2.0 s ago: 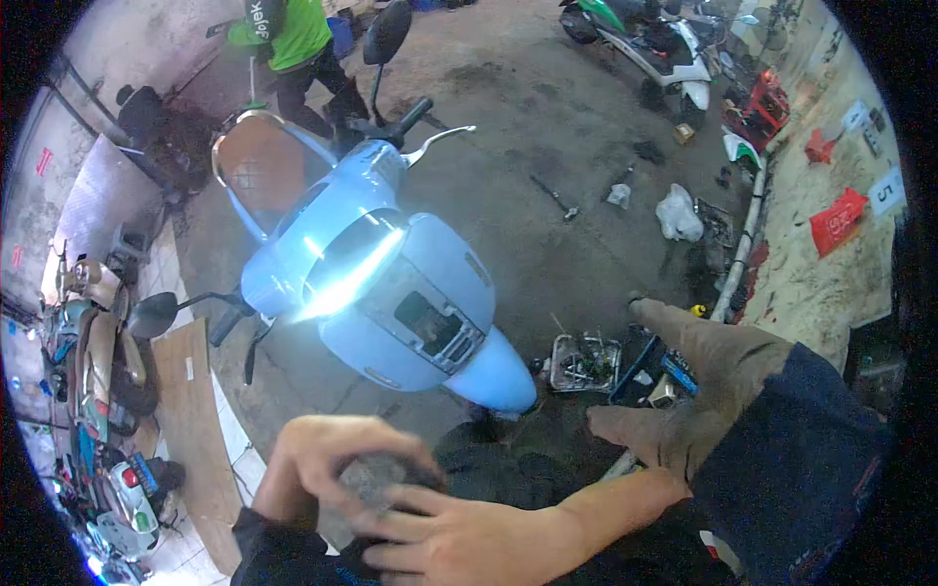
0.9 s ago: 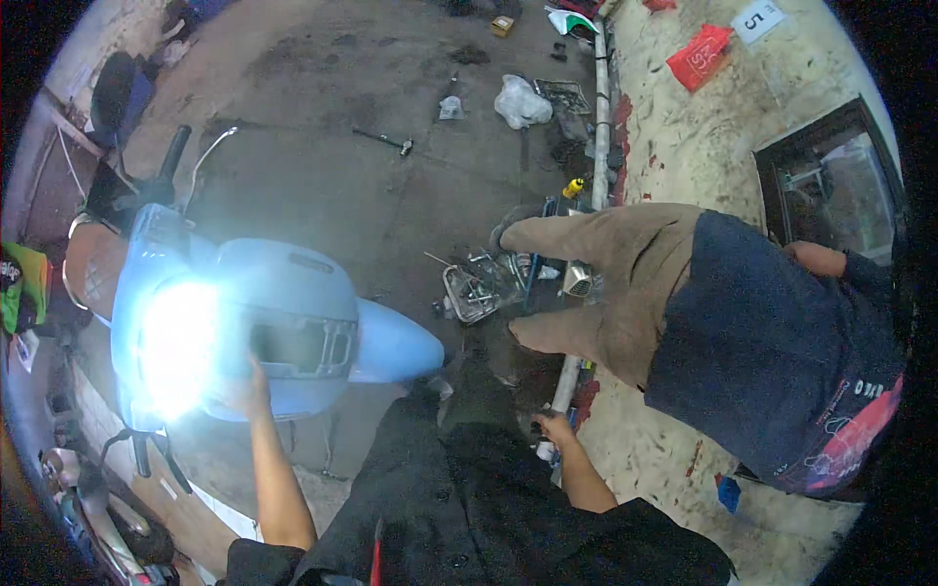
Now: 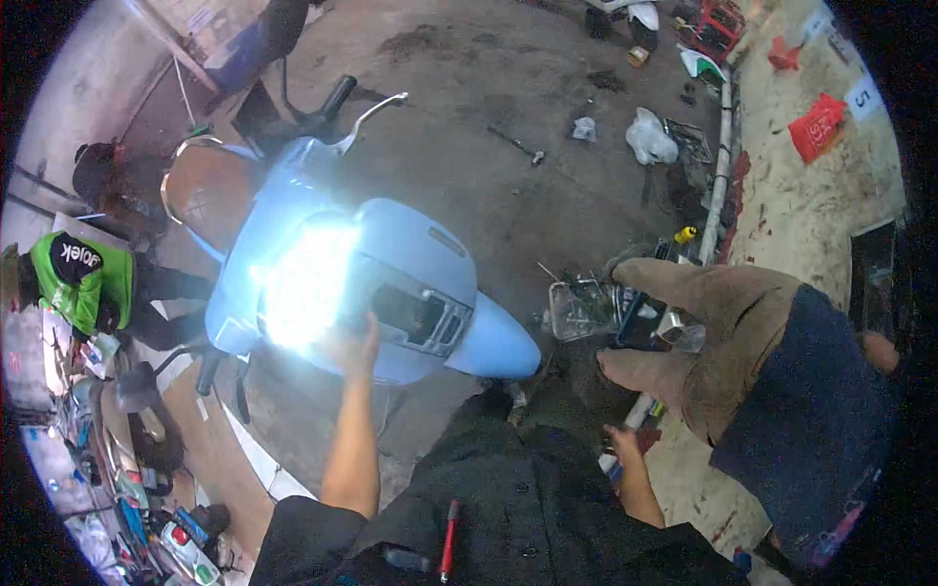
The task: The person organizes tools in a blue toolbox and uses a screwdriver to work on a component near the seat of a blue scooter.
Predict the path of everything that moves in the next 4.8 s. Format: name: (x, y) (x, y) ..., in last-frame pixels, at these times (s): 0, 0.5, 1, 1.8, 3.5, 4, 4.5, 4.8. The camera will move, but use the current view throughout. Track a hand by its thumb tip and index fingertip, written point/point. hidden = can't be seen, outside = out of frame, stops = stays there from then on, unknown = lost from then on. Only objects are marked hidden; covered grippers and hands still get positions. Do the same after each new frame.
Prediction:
gold front panel with license plate: (674, 328) (674, 328) (674, 328) (674, 328) (660, 316) (652, 322) (648, 309) (609, 304)
right hand: (604, 424)/(610, 420) (606, 422)/(609, 419) (603, 428)/(606, 428) (598, 424)/(603, 428) (635, 278)/(646, 280) (624, 253)/(633, 256) (671, 305)/(661, 304) (642, 320)/(626, 316)

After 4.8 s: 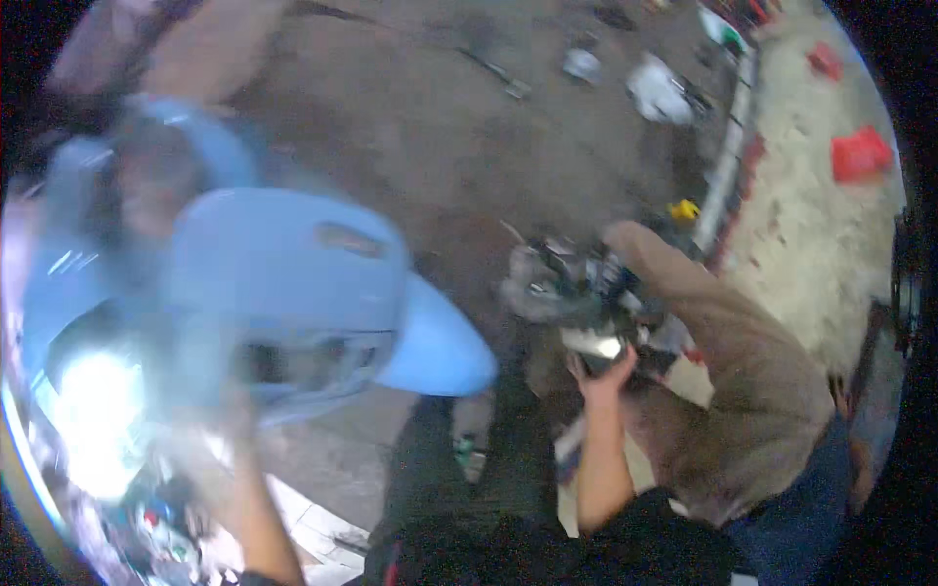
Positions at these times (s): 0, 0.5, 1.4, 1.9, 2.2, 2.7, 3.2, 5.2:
gold front panel with license plate: (595, 331) (490, 393) (282, 392) (276, 382) (281, 380) (282, 382) (281, 373) (312, 369)
left hand: (227, 381)/(180, 380) (262, 394)/(206, 375) (277, 360)/(258, 358) (215, 376)/(175, 378) (197, 358)/(175, 347) (195, 357)/(177, 350) (195, 347)/(181, 338) (213, 364)/(190, 368)
right hand: (629, 344)/(608, 331) (519, 472)/(560, 415) (398, 374)/(434, 335) (389, 371)/(421, 334) (379, 372)/(408, 328) (373, 383)/(415, 341) (409, 357)/(416, 332) (616, 318)/(620, 323)

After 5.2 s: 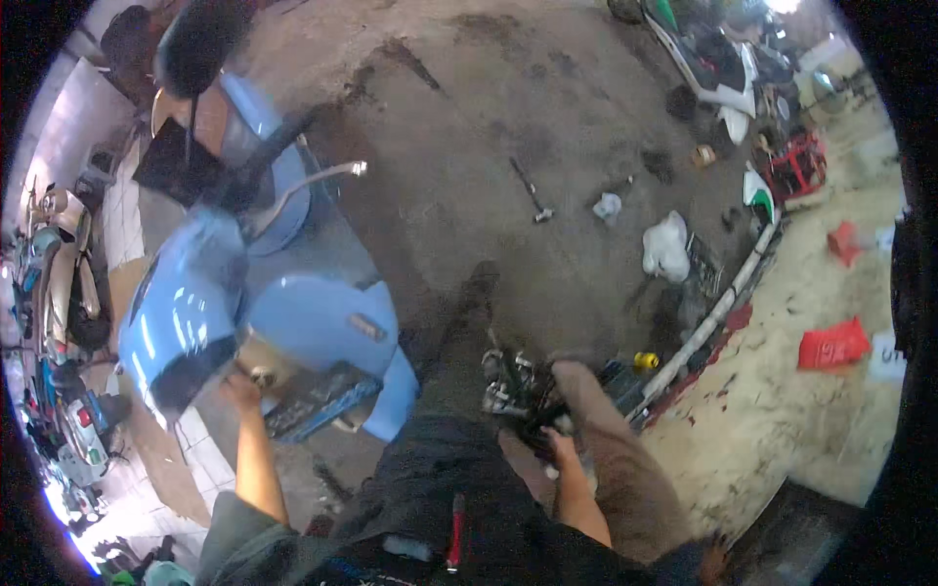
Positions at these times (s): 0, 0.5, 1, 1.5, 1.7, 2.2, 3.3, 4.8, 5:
gold front panel with license plate: (305, 393) (329, 408) (303, 402) stops
blue scooter handlebar with headlight: (179, 315) (179, 315) (179, 315) (180, 324) (175, 330) (168, 341) (162, 349) (162, 349) hidden
left hand: (232, 359)/(212, 353) (267, 404)/(256, 412) (482, 309)/(484, 332) (611, 187)/(613, 192) (571, 209)/(577, 225) (528, 273)/(534, 287) (481, 149)/(493, 173) (492, 171)/(493, 186) (469, 248)/(476, 258)
right hand: (538, 432)/(542, 436) (547, 161)/(548, 165) (426, 101)/(426, 101) (258, 161)/(275, 166) (246, 165)/(268, 169) (235, 218)/(257, 218) (327, 124)/(324, 128) (368, 198)/(364, 204) (335, 256)/(328, 259)

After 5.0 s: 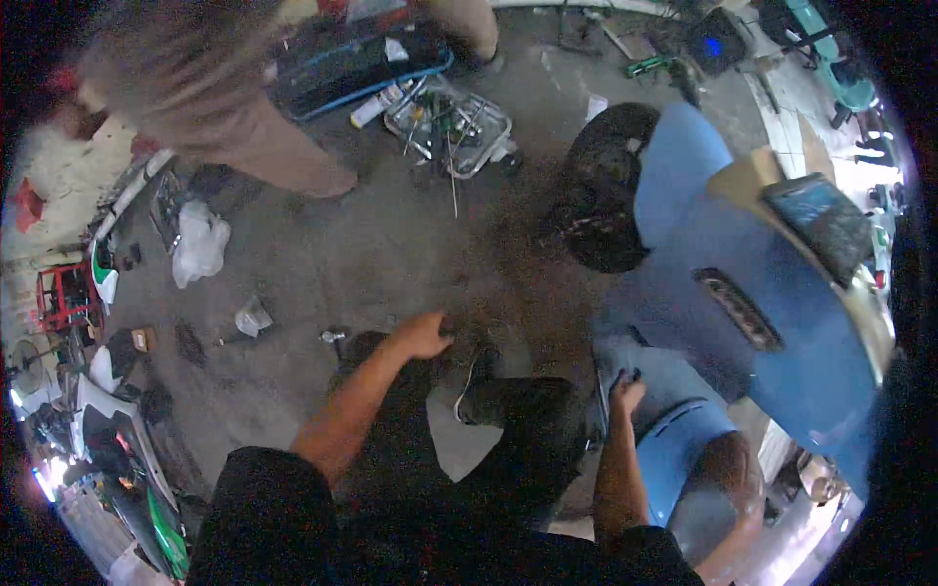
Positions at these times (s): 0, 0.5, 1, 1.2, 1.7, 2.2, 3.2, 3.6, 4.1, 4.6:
long green-handled screwdriver: hidden hidden hidden hidden hidden (464, 210) (442, 255) (459, 335) (577, 328) (576, 381)
left hand: (452, 339)/(446, 318) (463, 204)/(453, 189) (449, 159)/(457, 160) (441, 155)/(449, 156) (426, 164)/(434, 166) (425, 210)/(428, 216) (402, 293)/(390, 274) (373, 331)/(379, 324) (408, 222)/(406, 220) (467, 196)/(469, 178)
right hand: (621, 376)/(628, 374) (616, 358)/(635, 360) (615, 355)/(638, 358) (608, 342)/(630, 339) (605, 341)/(623, 337) (720, 312)/(716, 306) (632, 386)/(654, 385) (521, 349)/(539, 320) (578, 410)/(603, 399) (579, 441)/(595, 440)

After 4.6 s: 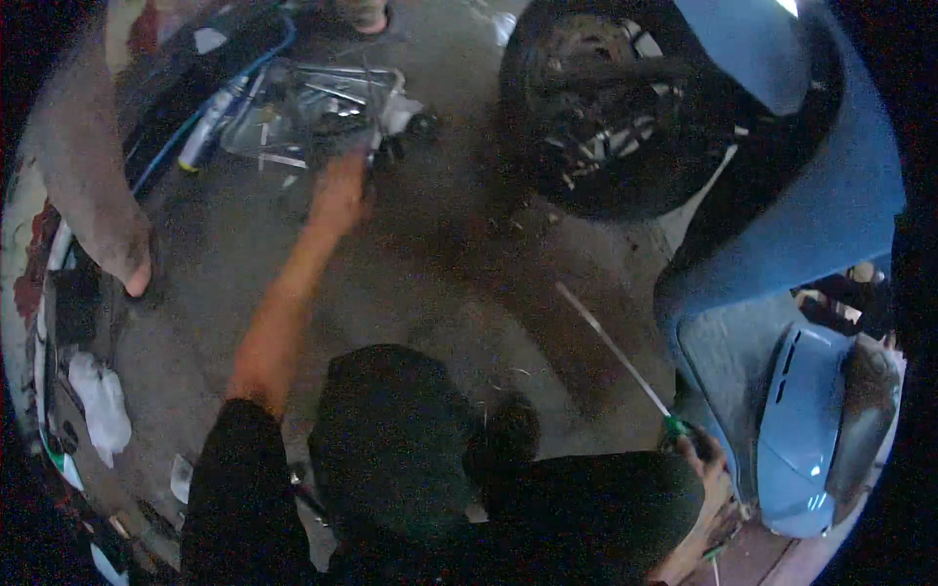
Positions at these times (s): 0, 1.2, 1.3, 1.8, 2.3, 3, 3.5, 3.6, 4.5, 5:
long green-handled screwdriver: (633, 374) (555, 364) (552, 358) (569, 323) (576, 303) (577, 304) (578, 303) (582, 305) (571, 301) (572, 302)
metal tray of tools: (311, 114) (328, 168) (322, 186) (346, 245) (359, 236) stops
yellow and black screwdriver: hidden hidden hidden (300, 232) (300, 232) (347, 237) (367, 266) (363, 288) (336, 270) (336, 270)
left hand: (365, 190)/(358, 163) (329, 268)/(322, 243) (327, 281)/(320, 259) (381, 344)/(367, 328) (406, 325)/(372, 291) (365, 267)/(342, 233) (364, 295)/(343, 270) (361, 302)/(338, 279) (347, 330)/(330, 320) (326, 155)/(310, 148)
right hand: (680, 444)/(697, 431) (567, 423)/(581, 409) (572, 421)/(590, 406) (603, 363)/(608, 357) (583, 343)/(601, 325) (586, 349)/(599, 331) (584, 343)/(596, 327) (588, 349)/(602, 334) (582, 345)/(595, 327) (583, 339)/(592, 327)

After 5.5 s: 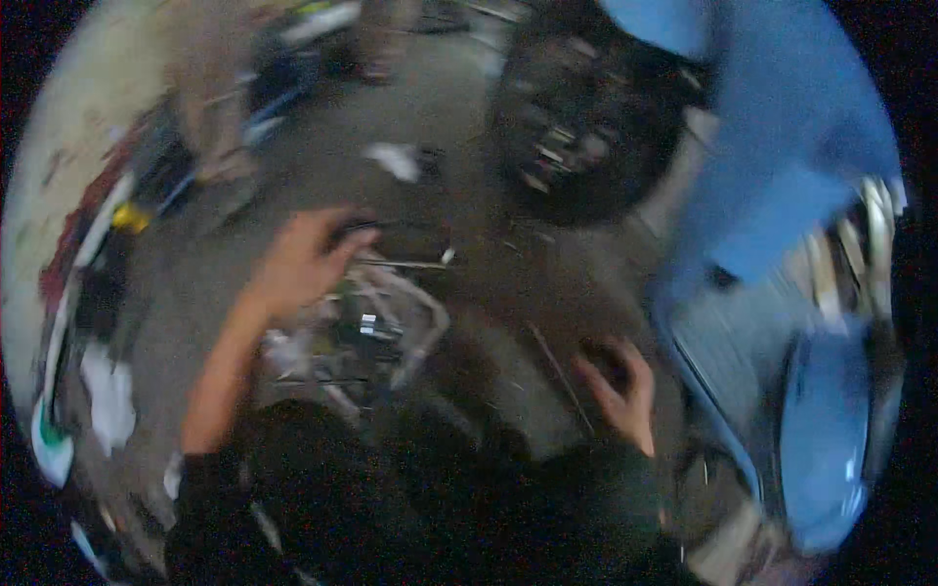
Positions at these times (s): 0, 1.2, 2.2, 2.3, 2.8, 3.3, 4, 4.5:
long green-handled screwdriver: (569, 388) (569, 388) (571, 354) (572, 359) (571, 362) (554, 361) (536, 364) (542, 364)
black cable with white connector: (410, 227) (775, 329) stops
left hand: (355, 238)/(350, 222) (397, 306)/(400, 252) (384, 314)/(384, 275) (381, 315)/(383, 275) (383, 315)/(387, 273) (372, 308)/(375, 272) (367, 310)/(370, 272) (350, 283)/(356, 267)
right hand: (572, 368)/(588, 335) (692, 395)/(698, 384) (570, 409)/(580, 400) (567, 409)/(574, 402) (566, 417)/(577, 411) (558, 419)/(569, 411) (555, 418)/(562, 411) (564, 415)/(570, 406)

